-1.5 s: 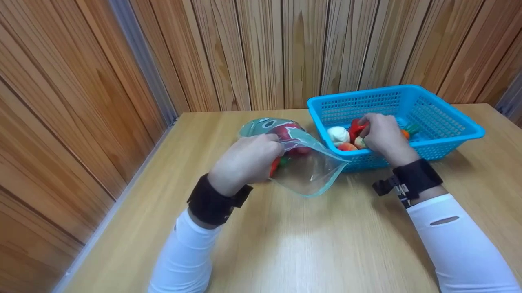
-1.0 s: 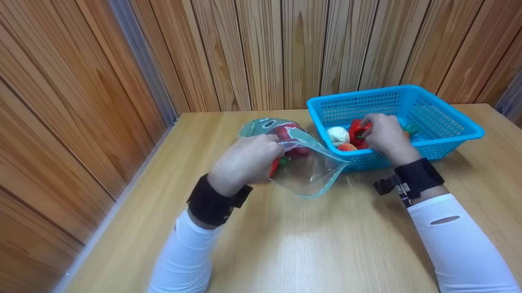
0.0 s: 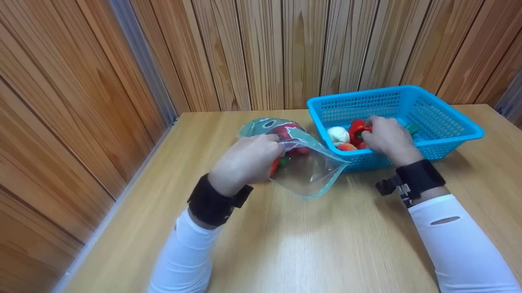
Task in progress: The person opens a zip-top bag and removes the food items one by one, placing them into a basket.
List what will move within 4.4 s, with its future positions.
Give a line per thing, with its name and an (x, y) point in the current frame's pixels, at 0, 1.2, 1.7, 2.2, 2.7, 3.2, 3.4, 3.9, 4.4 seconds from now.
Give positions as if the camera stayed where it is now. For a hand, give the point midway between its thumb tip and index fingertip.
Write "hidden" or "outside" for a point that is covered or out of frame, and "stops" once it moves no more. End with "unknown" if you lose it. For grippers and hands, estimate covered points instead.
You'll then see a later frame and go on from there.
clear zip-top bag with green trim: (298, 157) (297, 156) (298, 157) (293, 156) (304, 171) (302, 171) (304, 169) (305, 167) (303, 174)
orange-red bell pepper: (274, 168) (274, 168) (274, 168) (274, 168) hidden hidden hidden (291, 185) (293, 175)
left hand: (284, 170) (282, 170) (282, 168) (286, 151) (306, 170) (303, 167) (299, 166) (296, 169) (291, 155)
right hand: (369, 132) (365, 131) (358, 117) (314, 165) (278, 184) (279, 187) (282, 182) (298, 174) (302, 158)

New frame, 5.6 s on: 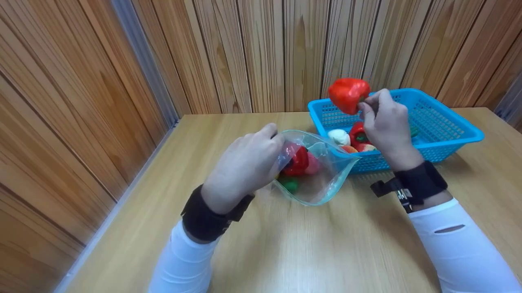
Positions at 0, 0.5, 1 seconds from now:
orange-red bell pepper: (348, 95) (351, 120) (336, 124)
right hand: (367, 105) (366, 125) (355, 112)

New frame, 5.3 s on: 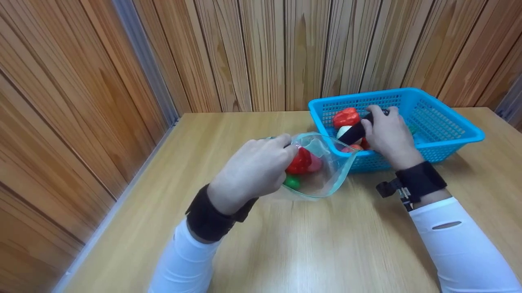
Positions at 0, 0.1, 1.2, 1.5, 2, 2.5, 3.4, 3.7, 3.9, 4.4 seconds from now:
long purple eggplant: hidden (361, 130) (366, 141) stops

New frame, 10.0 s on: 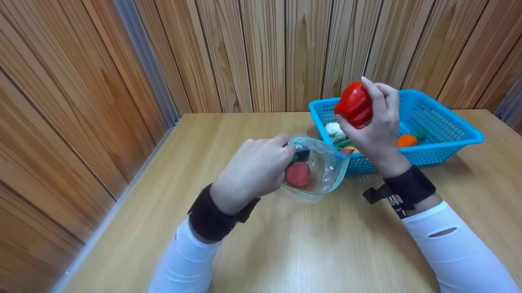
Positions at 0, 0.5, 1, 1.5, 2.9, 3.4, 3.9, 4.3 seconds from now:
clear zip-top bag with green trim: (311, 166) (311, 166) (310, 167) (307, 166) (297, 171) (298, 176) (297, 175) hidden
large glossy red bell pepper: (355, 104) (344, 130) stops
round pink fruit: (299, 174) (299, 174) (299, 174) (299, 174) (300, 189) (300, 185) (300, 180) hidden
left hand: (294, 162) (295, 163) (295, 164) (293, 163) (312, 180) (293, 134) (282, 147) unknown
right hand: (354, 98) (353, 133) (354, 110) (318, 163) (291, 190) (297, 195) (291, 192) unknown

